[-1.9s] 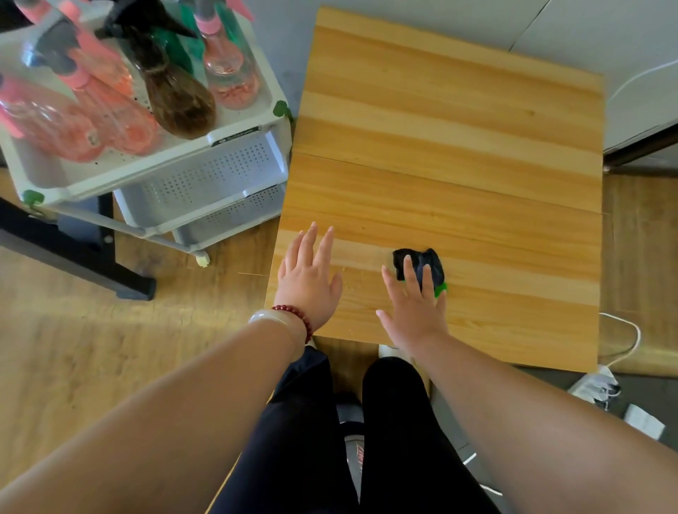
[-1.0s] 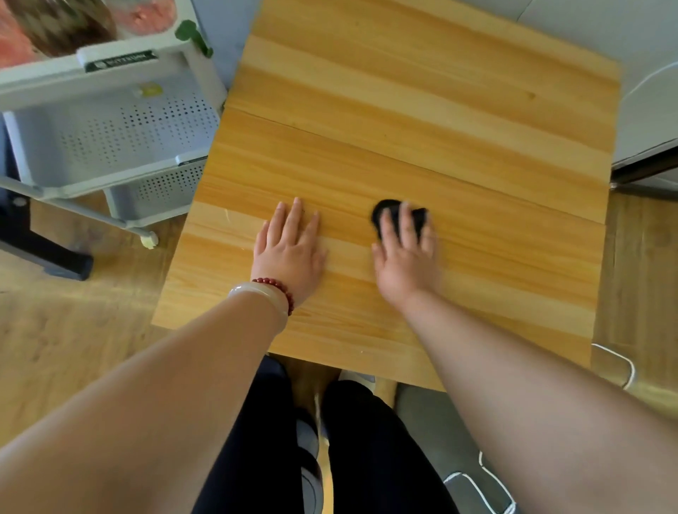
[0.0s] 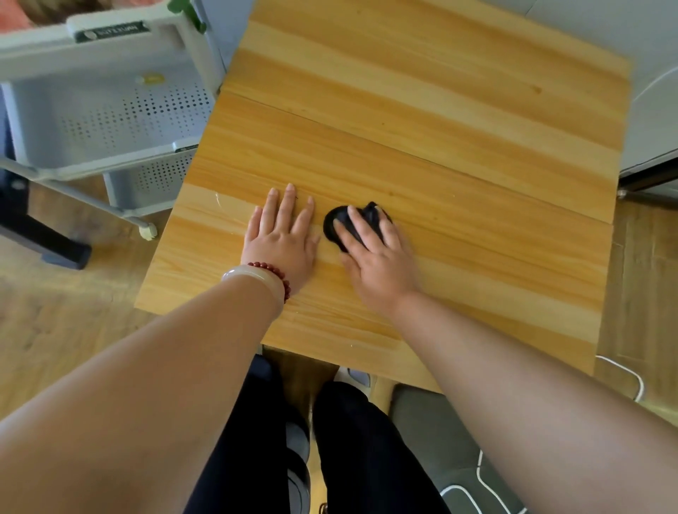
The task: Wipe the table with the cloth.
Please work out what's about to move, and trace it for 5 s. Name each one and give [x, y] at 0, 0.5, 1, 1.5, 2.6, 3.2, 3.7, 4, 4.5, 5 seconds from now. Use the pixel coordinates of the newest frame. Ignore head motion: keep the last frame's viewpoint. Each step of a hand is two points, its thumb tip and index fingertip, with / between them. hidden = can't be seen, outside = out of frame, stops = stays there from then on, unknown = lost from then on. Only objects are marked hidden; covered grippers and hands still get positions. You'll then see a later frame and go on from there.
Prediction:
green and black cloth: [354, 226] [338, 206] [366, 155] [349, 139] [307, 159] [258, 164] [246, 171] [287, 136] [204, 143] [250, 177]
left hand: [314, 229]/[306, 192] [310, 216]/[308, 184] [313, 186]/[317, 154] [313, 185]/[311, 149] [253, 198]/[236, 150] [250, 197]/[234, 152] [249, 199]/[229, 149] [228, 203]/[204, 156] [228, 201]/[203, 152] [220, 203]/[212, 173]
right hand: [342, 250]/[337, 217] [332, 226]/[328, 195] [362, 162]/[359, 142] [347, 145]/[339, 124] [315, 162]/[296, 143] [266, 165]/[245, 144] [254, 175]/[230, 156] [289, 140]/[278, 114] [209, 149]/[196, 126] [242, 183]/[241, 154]

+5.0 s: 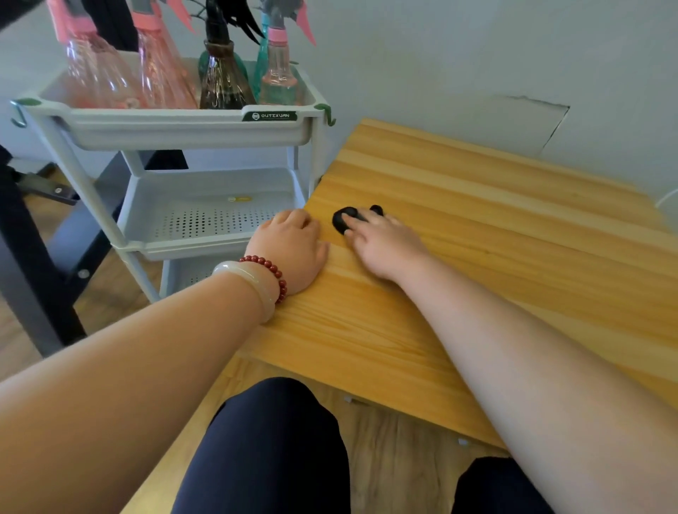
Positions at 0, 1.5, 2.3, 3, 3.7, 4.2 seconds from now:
green and black cloth: [356, 220] [478, 274] [461, 317] [473, 357] [547, 348] [577, 300]
left hand: [329, 237]/[317, 221] [355, 276]/[348, 261] [364, 290]/[358, 267] [413, 314]/[408, 284] [431, 309]/[420, 283] [456, 301]/[444, 277]
right hand: [347, 226]/[343, 210] [455, 281]/[458, 259] [442, 336]/[438, 299] [453, 377]/[446, 330] [522, 366]/[518, 323] [547, 301]/[555, 283]

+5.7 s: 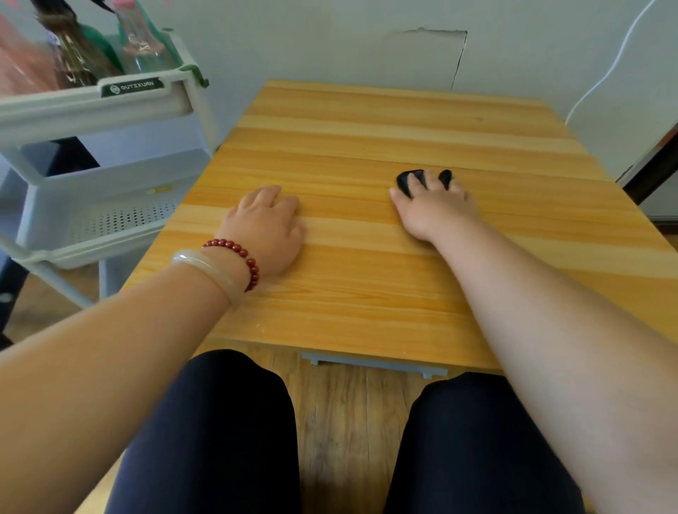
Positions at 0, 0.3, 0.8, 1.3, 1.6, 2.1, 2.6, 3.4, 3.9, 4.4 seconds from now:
green and black cloth: [423, 182] [344, 211] [358, 220] [337, 250] [215, 300] [225, 258] [252, 237] [277, 232] [295, 229] [311, 224]
left hand: [302, 218]/[297, 195] [278, 228]/[276, 212] [242, 241]/[247, 219] [184, 261]/[190, 236] [179, 264]/[185, 238] [177, 265]/[186, 238] [163, 258]/[177, 247] [243, 215]/[239, 211] [298, 190]/[305, 177] [279, 182]/[276, 184]
right hand: [392, 186]/[409, 172] [323, 228]/[331, 200] [330, 237]/[340, 212] [313, 261]/[318, 240] [198, 320]/[199, 288] [206, 278]/[210, 248] [235, 255]/[234, 231] [306, 183]/[299, 184] [318, 164]/[304, 161] [351, 131]/[350, 132]

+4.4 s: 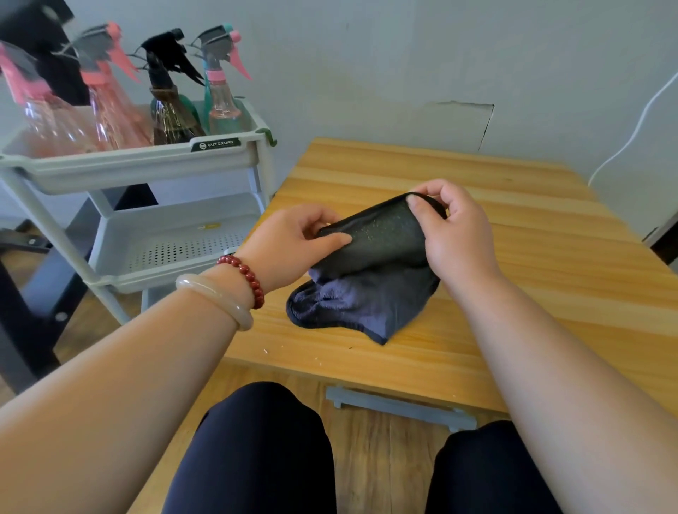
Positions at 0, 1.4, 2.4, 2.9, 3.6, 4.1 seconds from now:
green and black cloth: [371, 270] [369, 287] [370, 301] [383, 298] [334, 300] [331, 299]
left hand: [347, 233]/[344, 234] [318, 267]/[317, 261] [312, 292]/[321, 292] [363, 303]/[374, 272] [262, 270]/[274, 248] [260, 285]/[272, 263]
right hand: [410, 194]/[411, 196] [433, 244]/[434, 255] [453, 299]/[420, 307] [426, 284]/[430, 250] [351, 244]/[345, 226] [278, 298]/[297, 263]

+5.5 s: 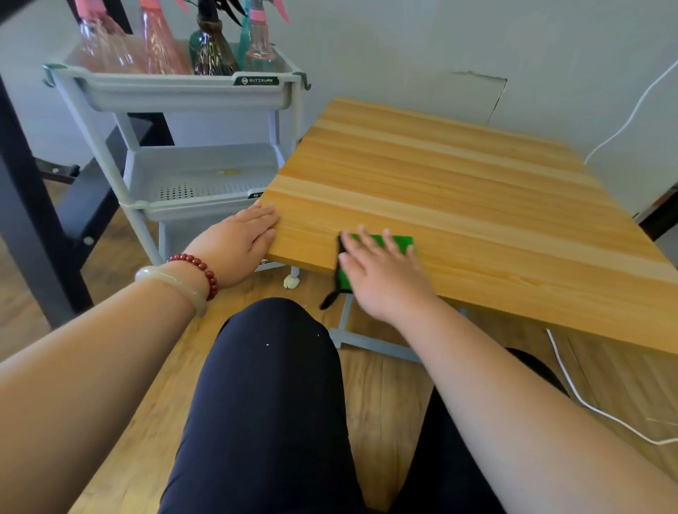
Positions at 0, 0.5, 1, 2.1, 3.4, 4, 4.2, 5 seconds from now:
green and black cloth: [373, 262] [299, 248] [449, 263] [348, 217] [340, 154] [317, 11] outside outside
left hand: [273, 229]/[277, 208] [250, 222]/[257, 203] [292, 240]/[299, 218] [296, 205]/[300, 190] [322, 132]/[324, 139] outside outside outside
right hand: [339, 251]/[343, 226] [266, 249]/[263, 220] [409, 250]/[426, 229] [308, 224]/[316, 194] [317, 163]/[346, 142] [296, 12]/[310, 19] outside outside

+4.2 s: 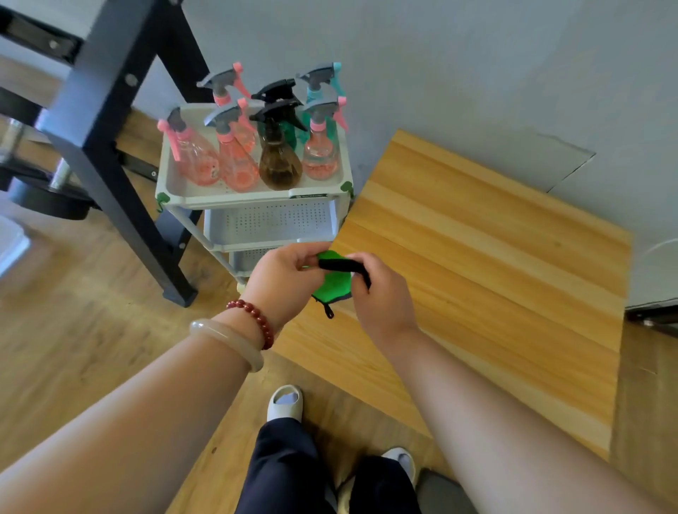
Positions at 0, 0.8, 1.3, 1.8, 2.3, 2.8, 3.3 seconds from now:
green and black cloth: [336, 279] [324, 220] [363, 253] [316, 178] [294, 97] [307, 181] [315, 196]
left hand: [324, 266]/[333, 242] [292, 194]/[293, 191] [315, 244]/[323, 238] [271, 168]/[279, 160] [264, 83]/[267, 70] [282, 207]/[284, 202] [313, 211]/[313, 187]
right hand: [356, 270]/[341, 261] [340, 204]/[339, 199] [387, 228]/[382, 227] [344, 162]/[339, 162] [317, 67]/[313, 75] [334, 198]/[327, 189] [332, 228]/[327, 221]

